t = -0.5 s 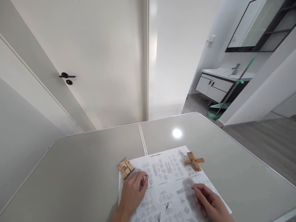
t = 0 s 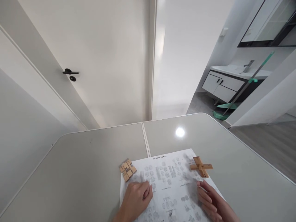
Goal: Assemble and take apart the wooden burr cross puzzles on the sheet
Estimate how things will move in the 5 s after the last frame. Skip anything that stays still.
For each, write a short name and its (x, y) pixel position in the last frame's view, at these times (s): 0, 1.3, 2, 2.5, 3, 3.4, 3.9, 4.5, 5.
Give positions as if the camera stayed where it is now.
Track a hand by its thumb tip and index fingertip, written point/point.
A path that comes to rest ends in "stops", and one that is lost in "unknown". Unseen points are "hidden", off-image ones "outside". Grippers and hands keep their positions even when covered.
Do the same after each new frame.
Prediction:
flat wooden piece with side notch: (200, 166) (201, 168) (163, 182) (151, 181) (150, 184) (148, 185) (152, 191) (168, 184) (168, 179)
flat wooden piece with side notch: (199, 165) (200, 166) (159, 182) (146, 185) (151, 191) (151, 191) (153, 197) (151, 190) (155, 192)
flat wooden piece with oval slot: (202, 166) (203, 168) (158, 182) (145, 187) (150, 187) (150, 189) (154, 195) (151, 192) (155, 194)
left hand: (148, 185)/(145, 197) (149, 186)/(146, 199) (138, 195)/(155, 174) (142, 194)/(151, 174) (158, 205)/(148, 173) (157, 203)/(145, 171) (157, 203)/(151, 178) (158, 201)/(146, 174) (162, 211)/(151, 175)
right hand: (202, 181)/(200, 189) (203, 176)/(201, 179) (165, 195)/(165, 206) (153, 194)/(151, 198) (159, 186)/(159, 189) (160, 188)/(160, 193) (161, 203)/(155, 175) (168, 191)/(168, 169) (167, 197)/(161, 192)

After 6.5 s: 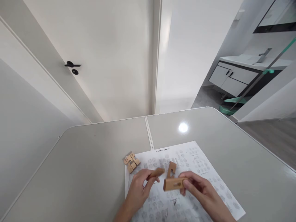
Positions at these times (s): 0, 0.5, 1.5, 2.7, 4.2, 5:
flat wooden piece with side notch: (172, 170) (172, 170) (166, 174) (138, 180) stops
flat wooden piece with side notch: (157, 173) (160, 171) (163, 169) (133, 173) stops
flat wooden piece with oval slot: (175, 184) (181, 181) (168, 178) (139, 189) stops
left hand: (155, 176)/(159, 180) (159, 171)/(157, 178) (170, 179)/(164, 159) (118, 166)/(116, 163) (121, 156)/(121, 156) (121, 155)/(121, 156)
right hand: (185, 179)/(179, 181) (183, 167)/(184, 173) (171, 168)/(166, 169) (195, 179)/(190, 180) (178, 154)/(176, 156) (177, 154)/(175, 156)

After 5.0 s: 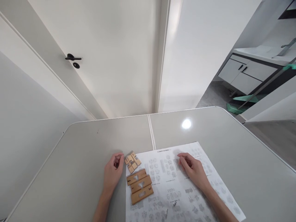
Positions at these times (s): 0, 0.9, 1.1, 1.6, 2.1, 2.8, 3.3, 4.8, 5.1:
left hand: (123, 157)/(123, 156) (122, 159)/(121, 155) (123, 158)/(121, 155) (124, 158)/(123, 156) (124, 159)/(124, 156) (124, 157)/(123, 156) (124, 157)/(123, 157) (126, 158)/(122, 156) (131, 162)/(126, 154)

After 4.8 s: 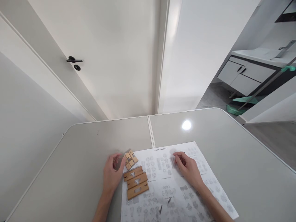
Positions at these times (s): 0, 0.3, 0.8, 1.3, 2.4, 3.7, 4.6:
flat wooden piece with side notch: (137, 181) (137, 181) (137, 181) (137, 181) (137, 181) (131, 183) (134, 173)
flat wooden piece with side notch: (133, 174) (133, 174) (133, 174) (133, 174) (133, 174) (130, 174) (130, 164)
flat wooden piece with oval slot: (138, 190) (138, 190) (138, 190) (138, 190) (138, 190) (129, 192) (129, 182)
small burr puzzle of notched wooden blocks: (130, 159) (130, 158) (130, 160) (130, 161) (130, 160) (164, 170) (164, 170)
left hand: (124, 158)/(121, 156) (130, 161)/(125, 154) (131, 163)/(126, 154) (135, 164)/(127, 152) (135, 161)/(129, 152) (161, 182)/(159, 164) (164, 181)/(160, 163)
right hand: (176, 156)/(174, 158) (176, 157)/(174, 158) (176, 158)/(174, 159) (177, 158)/(174, 159) (177, 157)/(174, 159) (174, 161)/(171, 162) (170, 179)/(168, 162)

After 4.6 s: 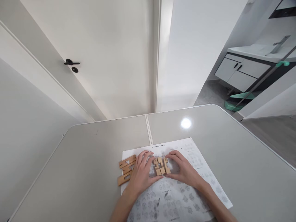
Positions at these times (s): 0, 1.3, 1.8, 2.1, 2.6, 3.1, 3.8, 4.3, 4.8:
left hand: (162, 177)/(158, 160) (165, 176)/(159, 160) (163, 175)/(159, 159) (159, 171)/(159, 161) (160, 171)/(153, 156) (160, 171)/(158, 163) (148, 161)/(149, 156) stops
right hand: (167, 174)/(165, 158) (166, 170)/(164, 167) (166, 170)/(164, 169) (165, 170)/(163, 169) (166, 167)/(166, 167) (162, 177)/(164, 172) (163, 176)/(160, 159) (167, 171)/(167, 154) (169, 162)/(164, 158)

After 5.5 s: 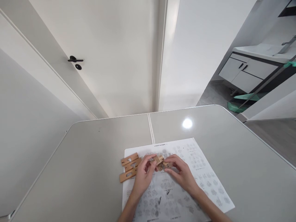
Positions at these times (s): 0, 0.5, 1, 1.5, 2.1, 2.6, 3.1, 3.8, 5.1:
small burr puzzle of notched wooden blocks: (160, 163) (161, 164) (162, 166) (164, 168) (160, 167) (162, 171) (165, 175) (166, 178) (189, 145)
left hand: (156, 162)/(157, 156) (158, 165)/(160, 158) (166, 175)/(161, 155) (167, 179)/(164, 158) (165, 178)/(159, 156) (168, 184)/(163, 160) (170, 187)/(166, 164) (167, 186)/(166, 166) (162, 172)/(165, 167)
right hand: (166, 168)/(164, 163) (165, 171)/(165, 167) (168, 166)/(167, 164) (168, 169)/(166, 165) (168, 166)/(164, 161) (168, 166)/(168, 173) (168, 167)/(173, 176) (168, 169)/(172, 178) (190, 147)/(189, 148)

